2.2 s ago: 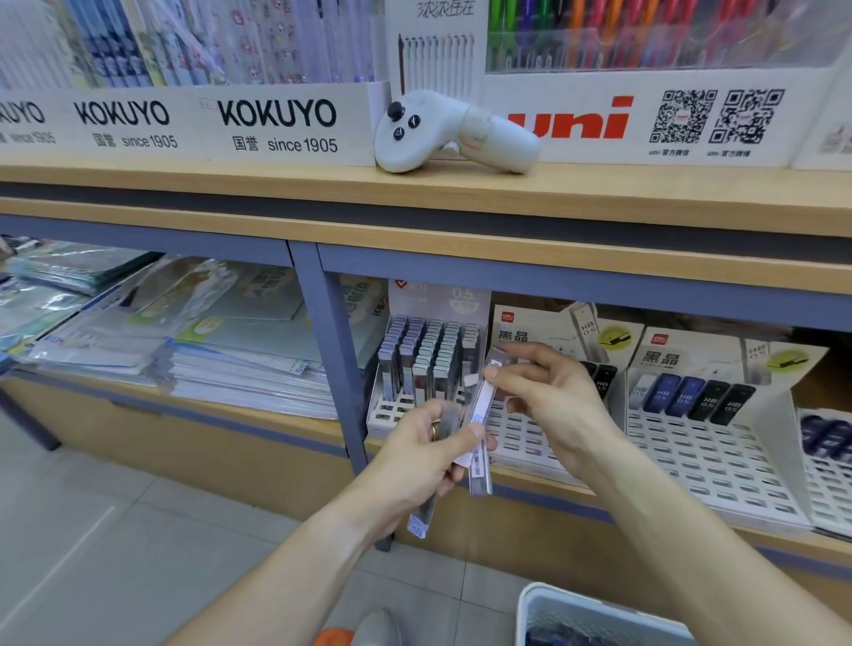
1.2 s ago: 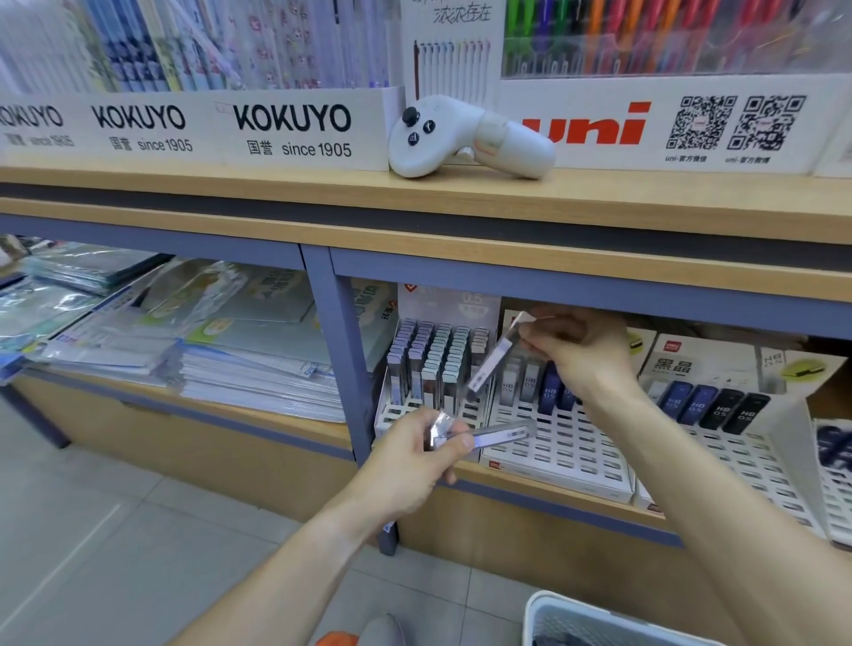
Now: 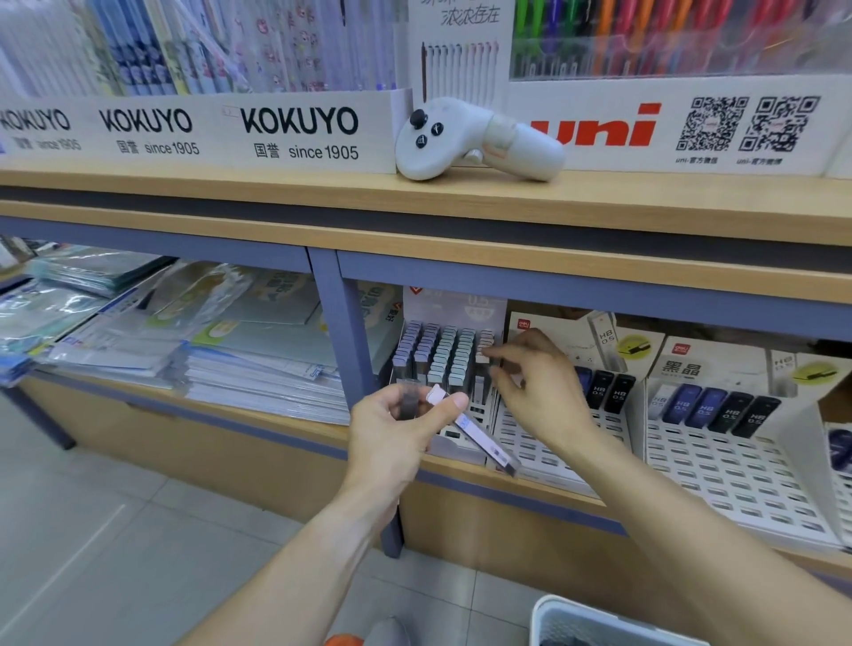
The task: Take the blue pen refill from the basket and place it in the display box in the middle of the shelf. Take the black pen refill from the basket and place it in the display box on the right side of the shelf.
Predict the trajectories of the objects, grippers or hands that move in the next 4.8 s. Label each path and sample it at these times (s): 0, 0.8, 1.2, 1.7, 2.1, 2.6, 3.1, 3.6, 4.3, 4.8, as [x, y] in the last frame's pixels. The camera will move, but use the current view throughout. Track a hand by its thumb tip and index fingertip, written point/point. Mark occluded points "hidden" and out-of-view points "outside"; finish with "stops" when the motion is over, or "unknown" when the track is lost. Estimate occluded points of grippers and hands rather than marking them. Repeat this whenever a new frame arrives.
pink-capped clear refill case: [473, 430] [488, 376] [485, 377] [482, 386] stops
blue-capped clear refill case: [407, 400] [428, 437] [452, 392] [449, 366] [457, 385] [418, 372] [412, 387] [420, 385] stops
left hand: [464, 393]/[445, 399] [414, 394]/[430, 389] [422, 400]/[417, 394] [439, 390]/[444, 387] [433, 394]/[459, 409] [401, 418]/[409, 423] [396, 417]/[406, 421] [394, 394]/[403, 399] [511, 414]/[519, 409] [621, 631]/[613, 611]
right hand: [496, 368]/[484, 348] [495, 360]/[506, 339] [494, 379]/[499, 358] [495, 382]/[493, 354] [484, 359]/[494, 335] [429, 356]/[429, 340] [415, 376]/[411, 362] [419, 371]/[423, 356] [562, 456]/[571, 420] outside/[687, 615]

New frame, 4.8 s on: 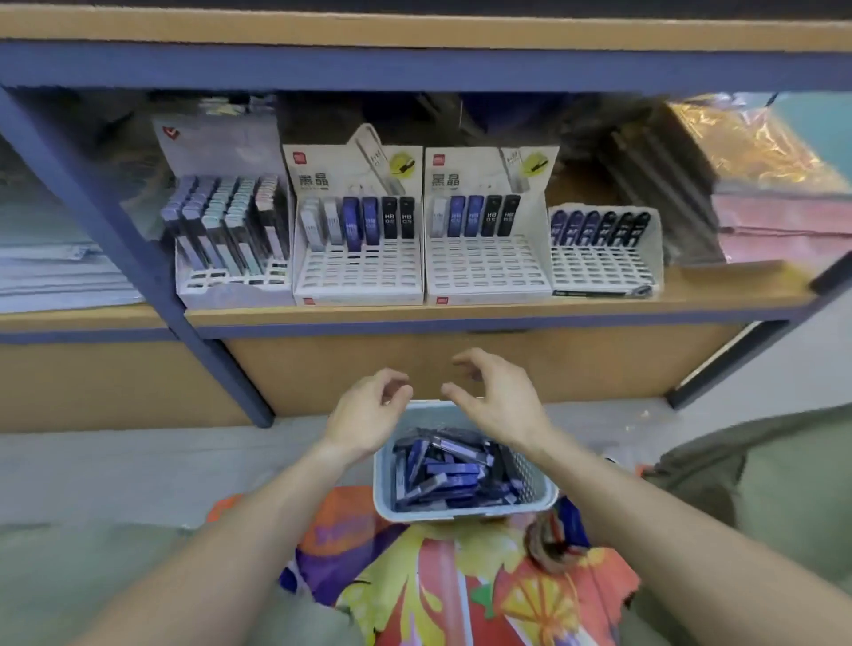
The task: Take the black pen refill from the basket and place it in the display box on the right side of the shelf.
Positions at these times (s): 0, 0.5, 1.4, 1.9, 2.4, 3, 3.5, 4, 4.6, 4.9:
green-capped clear refill case: hidden hidden hidden hidden hidden [473, 354] [348, 196] [256, 251] [267, 212] [214, 211]
lilac-capped clear refill case: hidden hidden hidden hidden hidden [445, 370] [312, 218] [227, 226] [226, 263] [180, 270]
lilac-capped clear refill case: hidden hidden hidden hidden hidden hidden hidden hidden [195, 236] [145, 253]
left hand: [409, 386]/[409, 379] [423, 458]/[415, 428] [441, 485]/[411, 444] [445, 494]/[422, 453] [443, 484]/[424, 440] [474, 403]/[460, 378] [341, 229]/[349, 252] [253, 229]/[260, 256] [225, 249]/[254, 260] [179, 264]/[203, 270]
right hand: [444, 384]/[453, 361] [473, 457]/[478, 426] [469, 455]/[468, 422] [462, 460]/[462, 434] [470, 454]/[467, 443] [441, 376]/[441, 373] [336, 192]/[339, 227] [274, 238]/[253, 222] [274, 220]/[253, 156] [219, 214]/[208, 158]

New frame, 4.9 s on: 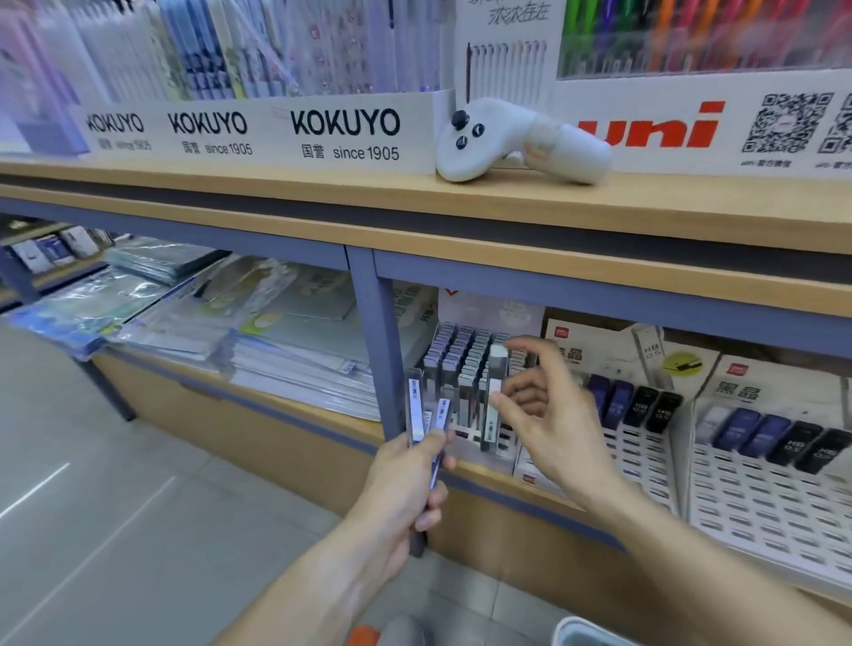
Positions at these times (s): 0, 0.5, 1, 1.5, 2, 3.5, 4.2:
green-capped clear refill case: [494, 397] [463, 409] stops
lilac-capped clear refill case: [438, 434] [436, 418] [444, 420] [484, 432] [468, 439] [422, 397] hidden
lilac-capped clear refill case: [415, 410] [411, 409] [428, 401] [431, 391] [428, 378] [384, 403] [410, 401]
white HB refill case: hidden hidden hidden hidden [440, 396] [388, 413] [419, 424]
left hand: [441, 430]/[456, 438] [437, 431]/[445, 433] [442, 430]/[451, 425] [450, 414]/[465, 417] [456, 401]/[473, 414] [390, 419]/[403, 440] [428, 428]/[438, 457]
right hand: [493, 395]/[505, 347] [466, 408]/[477, 380] [477, 411]/[466, 382] [512, 383]/[518, 354] [473, 459]/[487, 465] [417, 384]/[417, 375] [414, 381]/[412, 353]

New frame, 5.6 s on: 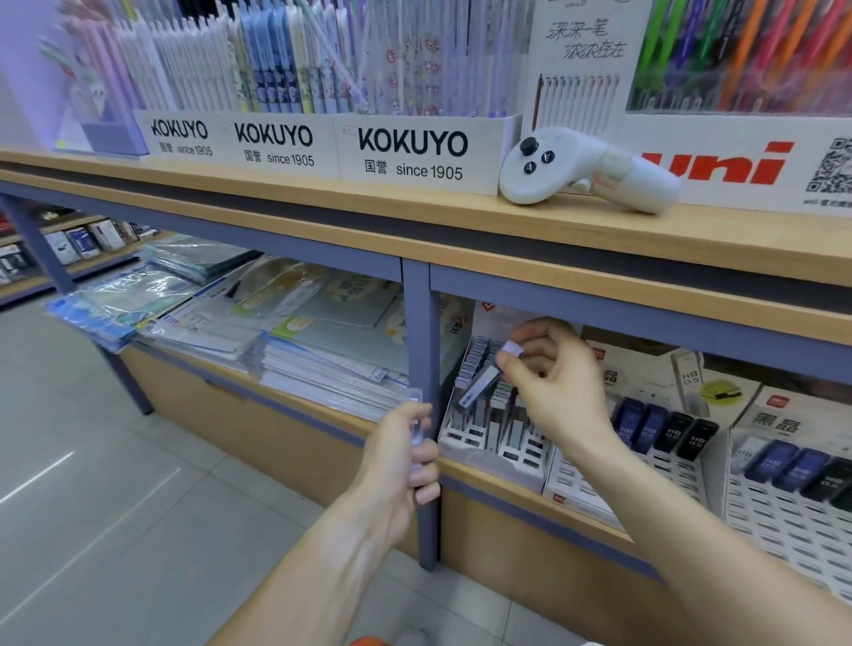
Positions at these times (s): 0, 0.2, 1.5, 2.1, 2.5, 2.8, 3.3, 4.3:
lilac-capped clear refill case: [487, 376] [476, 393] [479, 408] stops
white HB refill case: [415, 420] [413, 429] [462, 437] [496, 450] [567, 487] [624, 428] [602, 423] [599, 426]
left hand: [433, 408]/[430, 427] [409, 427]/[418, 426] [469, 439]/[457, 420] [508, 443]/[493, 428] [584, 490]/[567, 471] [564, 486]/[566, 477] [565, 480]/[572, 474] outside
right hand: [501, 356]/[512, 341] [479, 372]/[481, 360] [501, 433]/[484, 404] [520, 456]/[499, 457] [592, 466]/[601, 447] [646, 424]/[653, 415] [620, 429]/[611, 404] outside

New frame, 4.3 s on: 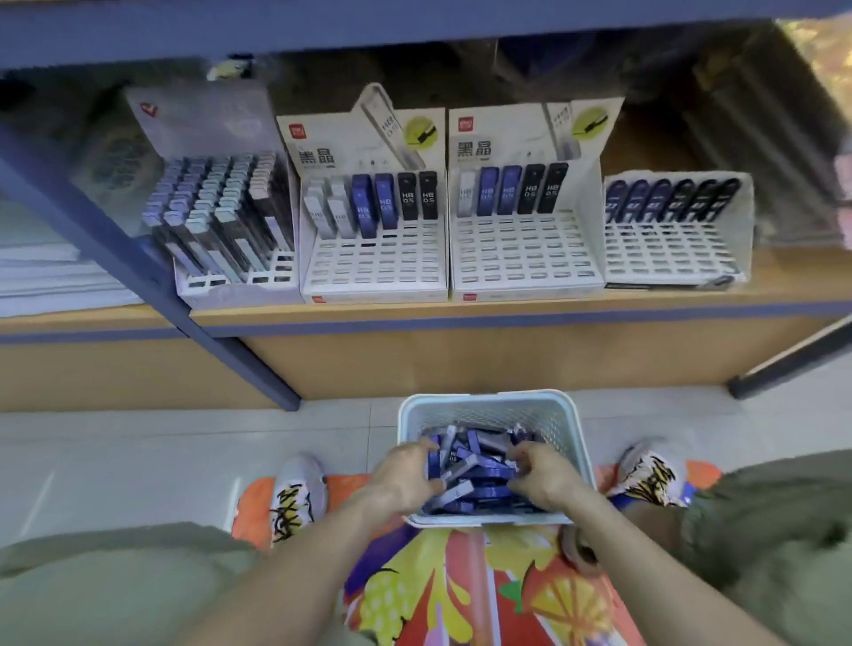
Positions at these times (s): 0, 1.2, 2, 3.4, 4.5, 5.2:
blue HB refill case: hidden hidden [450, 376] [391, 220] [377, 196] [366, 181]
blue HB refill case: hidden hidden [433, 398] [341, 243] [346, 244] [368, 243]
blue HB refill case: hidden hidden hidden [363, 268] [319, 268] [321, 255]
left hand: [444, 483]/[432, 448] [451, 443]/[445, 455] [464, 369]/[465, 393] [344, 215]/[353, 235] [356, 211]/[350, 253] [368, 212]/[362, 243]
right hand: [508, 489]/[510, 462] [499, 467]/[498, 457] [442, 399]/[437, 412] [410, 221]/[405, 199] [392, 194]/[382, 180] [369, 206]/[369, 194]

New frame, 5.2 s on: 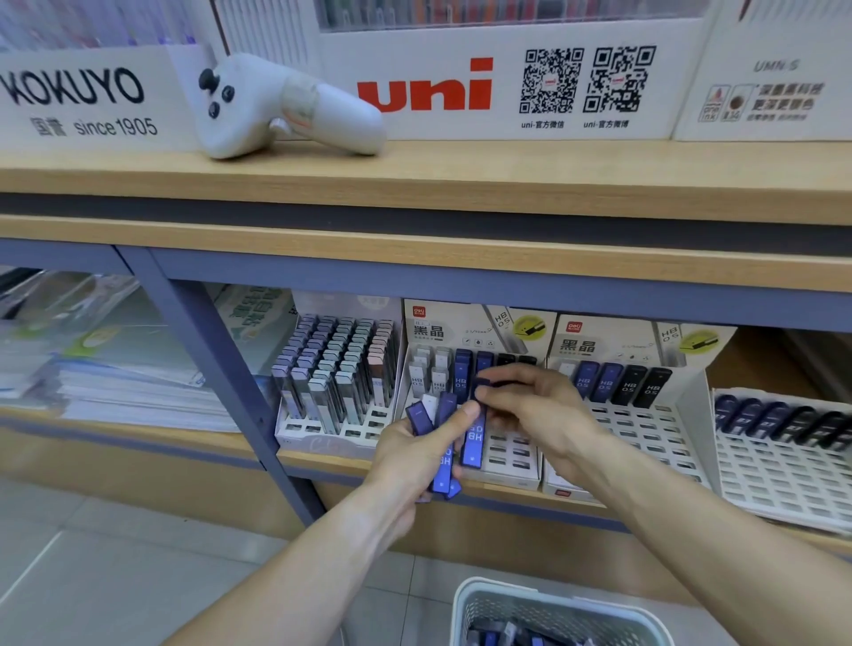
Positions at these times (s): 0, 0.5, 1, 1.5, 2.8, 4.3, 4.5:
blue HB refill case: [475, 432] [477, 389] [462, 413] [476, 387] [462, 392] stops
blue HB refill case: [443, 449] [417, 448] [424, 439] [419, 447] [503, 388] [480, 400] [480, 400]
blue HB refill case: [429, 437] [406, 448] [411, 434] [416, 463] [424, 454] [463, 429] [459, 427]
bunch of white refill cases: [430, 406] hidden hidden hidden hidden [420, 440] [418, 439]
left hand: [483, 406]/[468, 428] [446, 393]/[441, 423] [465, 409]/[451, 421] [444, 401]/[441, 426] [442, 395]/[451, 423] [463, 403]/[454, 419] [459, 403]/[449, 418]
right hand: [479, 392]/[479, 379] [499, 381]/[509, 354] [463, 420]/[471, 405] [481, 390]/[480, 361] [516, 387]/[510, 371] [465, 436]/[477, 406] [464, 447]/[475, 396]

